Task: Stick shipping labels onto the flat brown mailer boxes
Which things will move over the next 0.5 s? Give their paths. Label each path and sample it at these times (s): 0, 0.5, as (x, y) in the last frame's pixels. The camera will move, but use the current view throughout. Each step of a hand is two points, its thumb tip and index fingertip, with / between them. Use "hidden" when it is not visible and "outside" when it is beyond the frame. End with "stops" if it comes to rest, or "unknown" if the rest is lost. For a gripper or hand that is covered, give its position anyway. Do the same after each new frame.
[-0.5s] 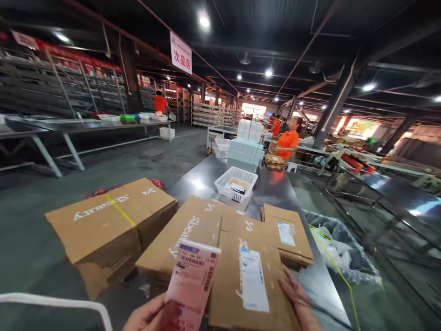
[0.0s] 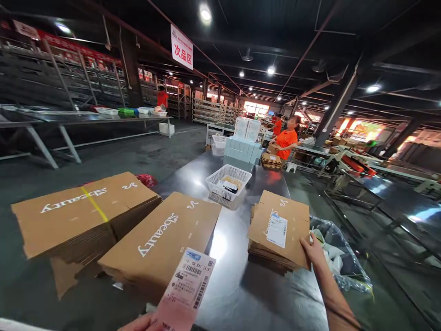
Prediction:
flat brown mailer box: (280, 228) (264, 237)
right hand: (302, 234)/(307, 229) (153, 287)/(164, 297)

